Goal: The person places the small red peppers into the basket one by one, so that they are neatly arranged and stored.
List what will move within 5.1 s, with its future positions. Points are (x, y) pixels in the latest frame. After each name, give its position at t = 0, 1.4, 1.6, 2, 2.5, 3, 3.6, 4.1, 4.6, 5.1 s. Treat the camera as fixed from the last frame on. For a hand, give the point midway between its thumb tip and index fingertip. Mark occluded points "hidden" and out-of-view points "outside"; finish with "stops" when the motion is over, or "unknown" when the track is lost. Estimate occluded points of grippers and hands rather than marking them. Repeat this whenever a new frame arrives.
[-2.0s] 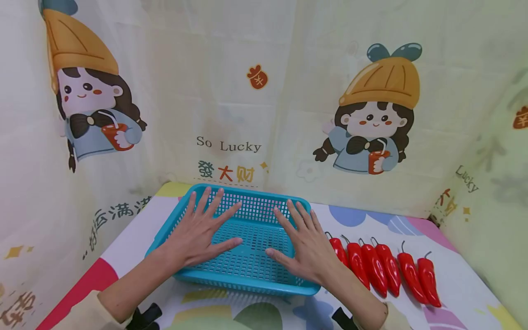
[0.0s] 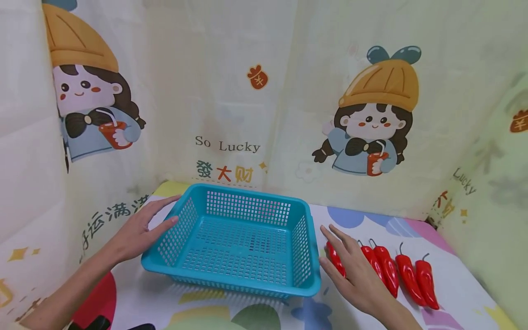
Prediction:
small red pepper: (335, 258) (335, 258) (335, 258) (337, 263) (335, 262) (334, 258) (333, 245) (331, 227) (314, 222) (299, 222)
right hand: (319, 247) (332, 255) (333, 257) (332, 257) (329, 255) (328, 251) (328, 237) (328, 217) (311, 212) (294, 212)

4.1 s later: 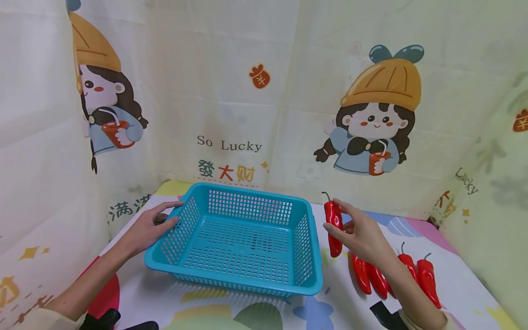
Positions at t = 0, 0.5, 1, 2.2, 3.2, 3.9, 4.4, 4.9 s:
small red pepper: (333, 226) (317, 222) (301, 221) (265, 222) (241, 223) (225, 214) (216, 214) (212, 225)
right hand: (330, 217) (313, 211) (296, 211) (258, 210) (234, 209) (219, 199) (212, 202) (210, 216)

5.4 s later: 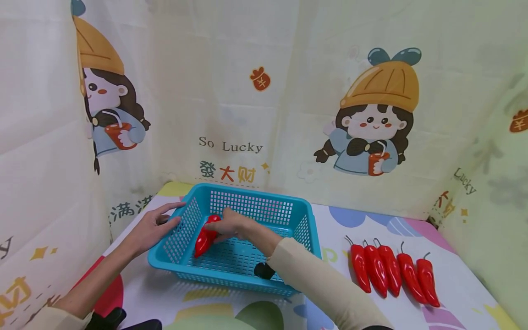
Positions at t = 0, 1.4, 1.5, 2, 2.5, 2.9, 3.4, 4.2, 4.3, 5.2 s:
small red pepper: (206, 236) (198, 247) stops
right hand: (210, 225) (230, 201) (233, 205) (254, 221) (274, 220) (297, 220) (315, 225) (336, 238) (339, 241) (355, 257)

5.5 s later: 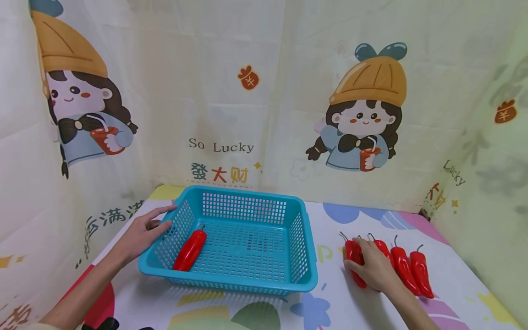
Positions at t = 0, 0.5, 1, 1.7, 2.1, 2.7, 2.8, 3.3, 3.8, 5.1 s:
small red pepper: (354, 262) (352, 262) (352, 262) (351, 262) (349, 259) (344, 244) (342, 242) (336, 233) (327, 226) (277, 218)
right hand: (352, 256) (351, 256) (348, 256) (346, 255) (345, 253) (340, 238) (338, 236) (332, 227) (324, 216) (272, 206)

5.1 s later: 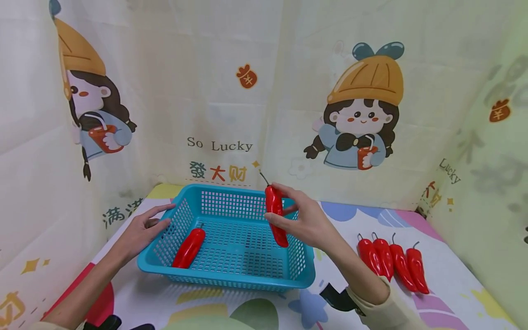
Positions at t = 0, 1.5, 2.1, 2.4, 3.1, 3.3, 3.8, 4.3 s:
small red pepper: (276, 215) (225, 221) (216, 231) (215, 238) (204, 248) stops
right hand: (270, 204) (220, 208) (211, 220) (212, 228) (212, 235) (211, 232) (222, 221) (241, 220)

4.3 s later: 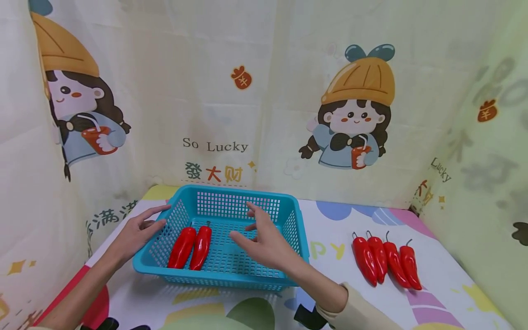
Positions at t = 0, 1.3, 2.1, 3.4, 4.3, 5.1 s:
right hand: (237, 219) (301, 212) (313, 220) (328, 228) (344, 234) (358, 240)

